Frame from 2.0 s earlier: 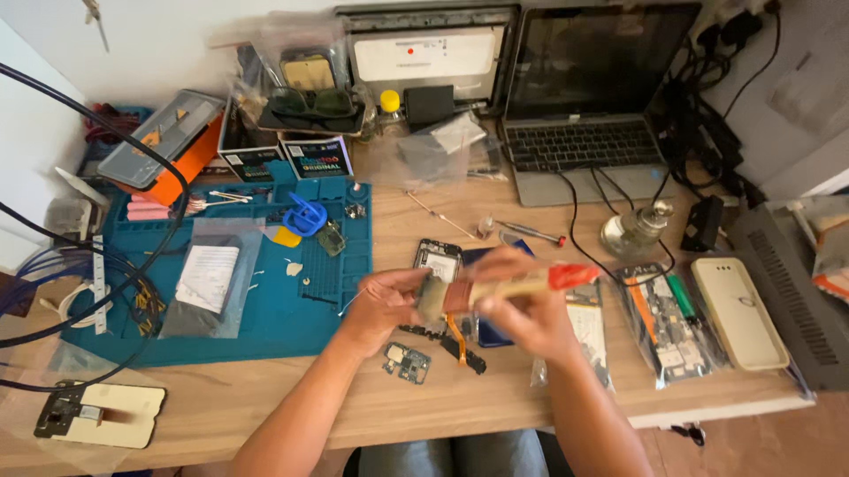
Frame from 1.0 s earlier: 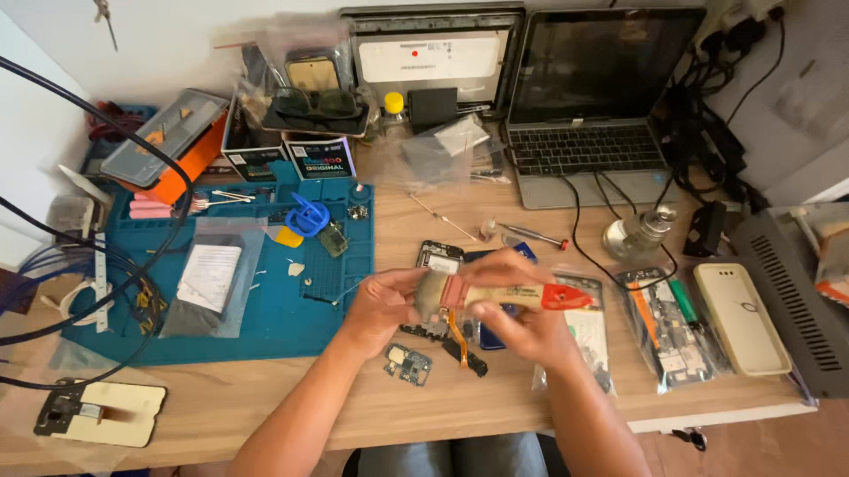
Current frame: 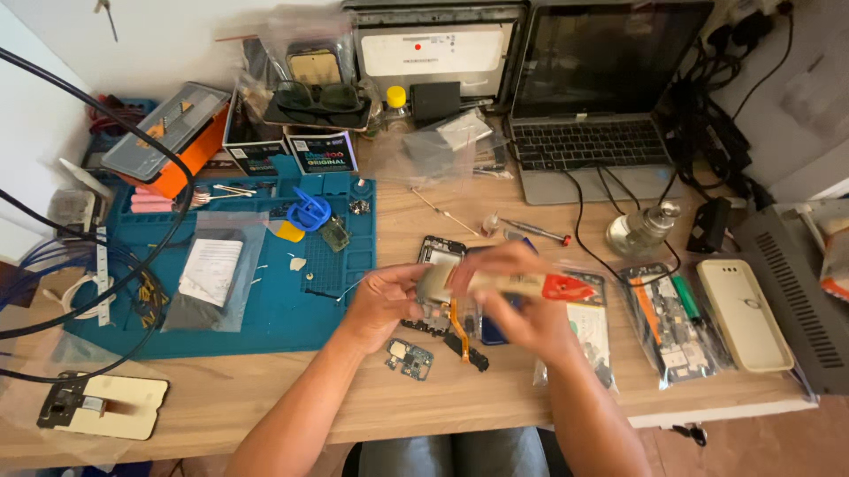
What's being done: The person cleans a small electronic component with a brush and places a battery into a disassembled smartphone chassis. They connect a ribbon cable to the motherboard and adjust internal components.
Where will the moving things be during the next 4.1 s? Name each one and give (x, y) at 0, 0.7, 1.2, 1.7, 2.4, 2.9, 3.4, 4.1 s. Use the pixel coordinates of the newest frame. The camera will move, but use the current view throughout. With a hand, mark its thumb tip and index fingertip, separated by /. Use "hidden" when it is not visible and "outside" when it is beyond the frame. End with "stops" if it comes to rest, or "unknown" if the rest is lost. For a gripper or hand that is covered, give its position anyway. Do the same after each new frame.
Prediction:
wooden paintbrush with red handle tip: (507, 285) (508, 286) (508, 277) (513, 275) stops
right hand: (466, 290)/(464, 269) (470, 296)/(466, 273) (474, 285)/(474, 261) (477, 283)/(481, 260) (476, 279)/(477, 255) (476, 279)/(480, 252) (480, 283)/(486, 257) (473, 275)/(478, 252)

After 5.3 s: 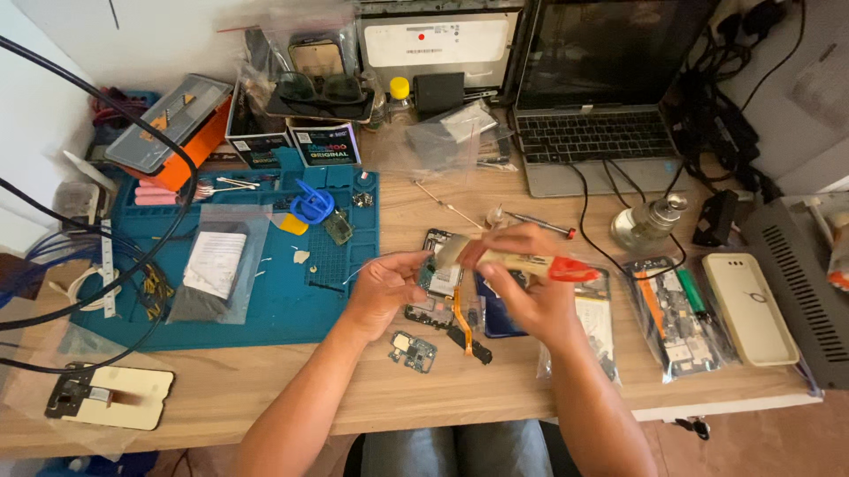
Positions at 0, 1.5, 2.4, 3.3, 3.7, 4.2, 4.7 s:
wooden paintbrush with red handle tip: (516, 261) (506, 271) (520, 265) (509, 260) (501, 276) (497, 269) (480, 254)
small teal circuit board with thin wire: (426, 273) (420, 279) (414, 272) (422, 271) (416, 276) (415, 272) (394, 249)
left hand: (434, 301)/(432, 255) (437, 308)/(435, 256) (427, 296)/(421, 251) (426, 299)/(423, 254) (425, 301)/(425, 256) (427, 294)/(423, 253) (405, 275)/(396, 235)
right hand: (481, 265)/(484, 244) (469, 277)/(468, 260) (485, 262)/(488, 250) (475, 261)/(482, 239) (461, 285)/(465, 259) (460, 279)/(465, 255) (461, 252)/(456, 240)

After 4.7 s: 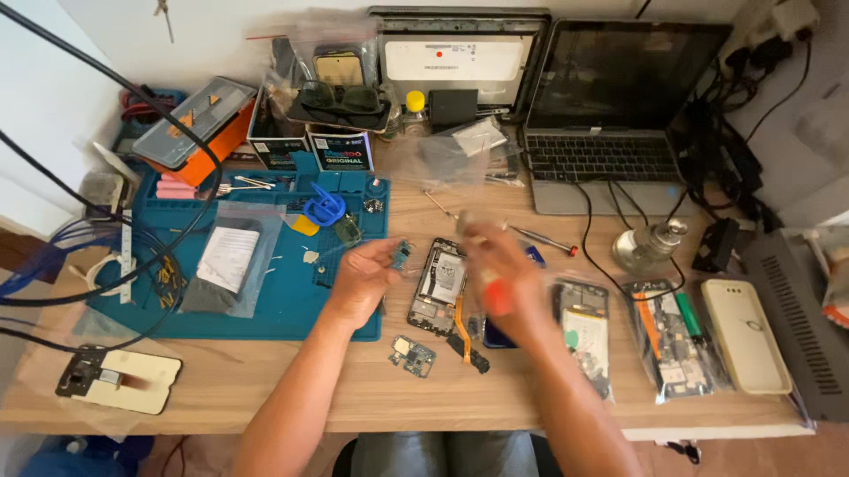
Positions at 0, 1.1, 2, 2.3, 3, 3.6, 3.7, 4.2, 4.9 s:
wooden paintbrush with red handle tip: (483, 264) (451, 278) (450, 276) (489, 276) (498, 279) stops
left hand: (410, 280)/(404, 241) (423, 277)/(414, 238) (404, 252)/(401, 232) (399, 250)/(398, 229) (412, 257)/(406, 236) (405, 257)/(403, 235) (402, 253)/(399, 236) (398, 250)/(397, 235) (394, 253)/(397, 232)
right hand: (465, 261)/(460, 249) (522, 233)/(520, 231) (449, 295)/(448, 259) (488, 290)/(481, 260) (444, 300)/(455, 282) (433, 292)/(444, 273) (432, 291)/(445, 274) (404, 305)/(439, 286) (435, 311)/(444, 275)

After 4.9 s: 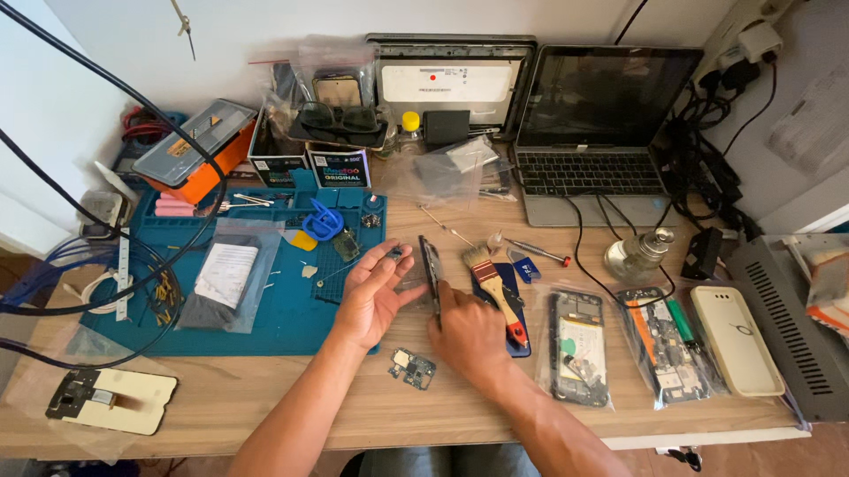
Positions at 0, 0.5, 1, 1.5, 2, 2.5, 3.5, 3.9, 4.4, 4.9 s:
small teal circuit board with thin wire: (397, 252) (377, 242) (386, 246) (395, 249) (396, 250) (396, 249) (387, 248) (387, 248) (368, 238) (365, 235)
open smartphone chassis with battery: (431, 281) (450, 256) (426, 284) (418, 298) (421, 297) (425, 296) (427, 294) (429, 293) (448, 277) (426, 280)
left hand: (395, 261)/(398, 243) (377, 250)/(373, 236) (395, 265)/(387, 244) (388, 259)/(394, 243) (390, 260)/(393, 243) (394, 261)/(393, 242) (391, 258)/(387, 238) (392, 259)/(387, 239) (369, 246)/(362, 231) (370, 248)/(364, 231)
right hand: (435, 320)/(443, 284) (467, 277)/(460, 256) (450, 291)/(440, 286) (468, 262)/(431, 285) (481, 253)/(434, 282) (483, 256)/(436, 277) (487, 255)/(437, 277) (489, 254)/(437, 277) (473, 278)/(468, 274) (439, 301)/(431, 276)

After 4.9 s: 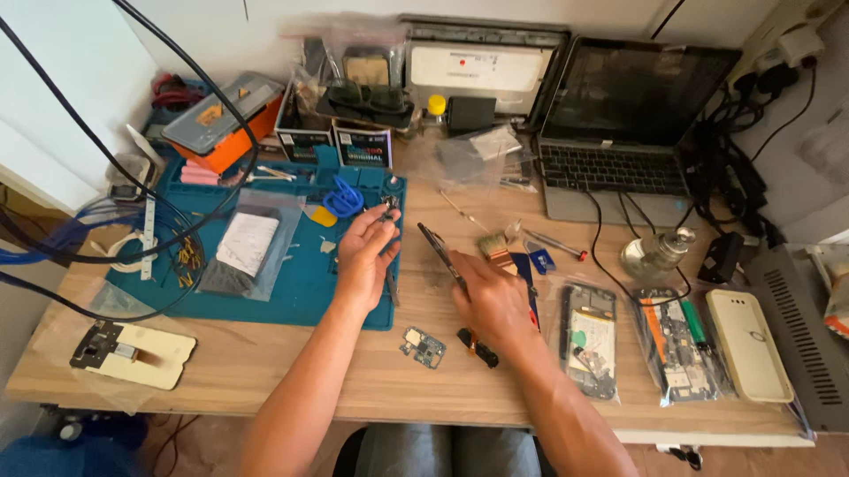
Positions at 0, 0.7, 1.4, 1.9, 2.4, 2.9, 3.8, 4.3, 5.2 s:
small teal circuit board with thin wire: (389, 212) (396, 218) (399, 220) (401, 221) (417, 232) (449, 262) stops
left hand: (393, 224)/(387, 209) (400, 228)/(392, 212) (403, 228)/(395, 211) (406, 230)/(399, 212) (428, 248)/(418, 215) (451, 278)/(461, 245) (462, 287)/(456, 253) (451, 269)/(450, 255) (443, 262)/(443, 251)
right hand: (457, 282)/(451, 256) (452, 283)/(438, 268) (443, 314)/(436, 279) (437, 320)/(434, 279) (438, 318)/(434, 280) (469, 267)/(473, 247) (463, 273)/(456, 265) (468, 267)/(470, 249) (469, 267)/(471, 253)

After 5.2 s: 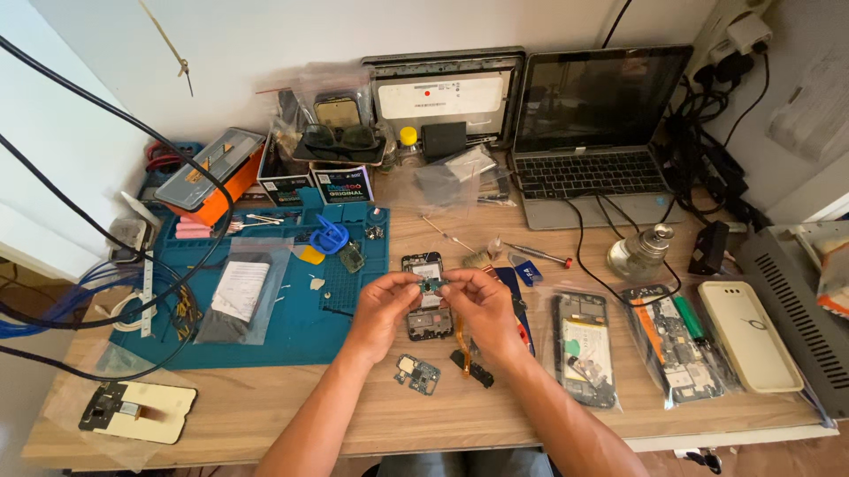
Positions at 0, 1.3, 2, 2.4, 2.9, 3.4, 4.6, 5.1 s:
small teal circuit board with thin wire: (431, 285) (431, 286) (432, 285) (429, 287) (430, 288) (446, 267) (450, 269) (456, 265)
left hand: (419, 288)/(420, 277) (418, 286)/(418, 280) (418, 287)/(420, 279) (426, 289)/(423, 285) (423, 290)/(423, 276) (384, 271)/(389, 263) (396, 265)/(394, 258) (428, 294)/(414, 260)
right hand: (444, 290)/(445, 276) (441, 291)/(440, 278) (445, 286)/(441, 276) (434, 296)/(430, 281) (439, 287)/(435, 279) (458, 278)/(456, 268) (454, 277)/(454, 276) (463, 277)/(461, 276)

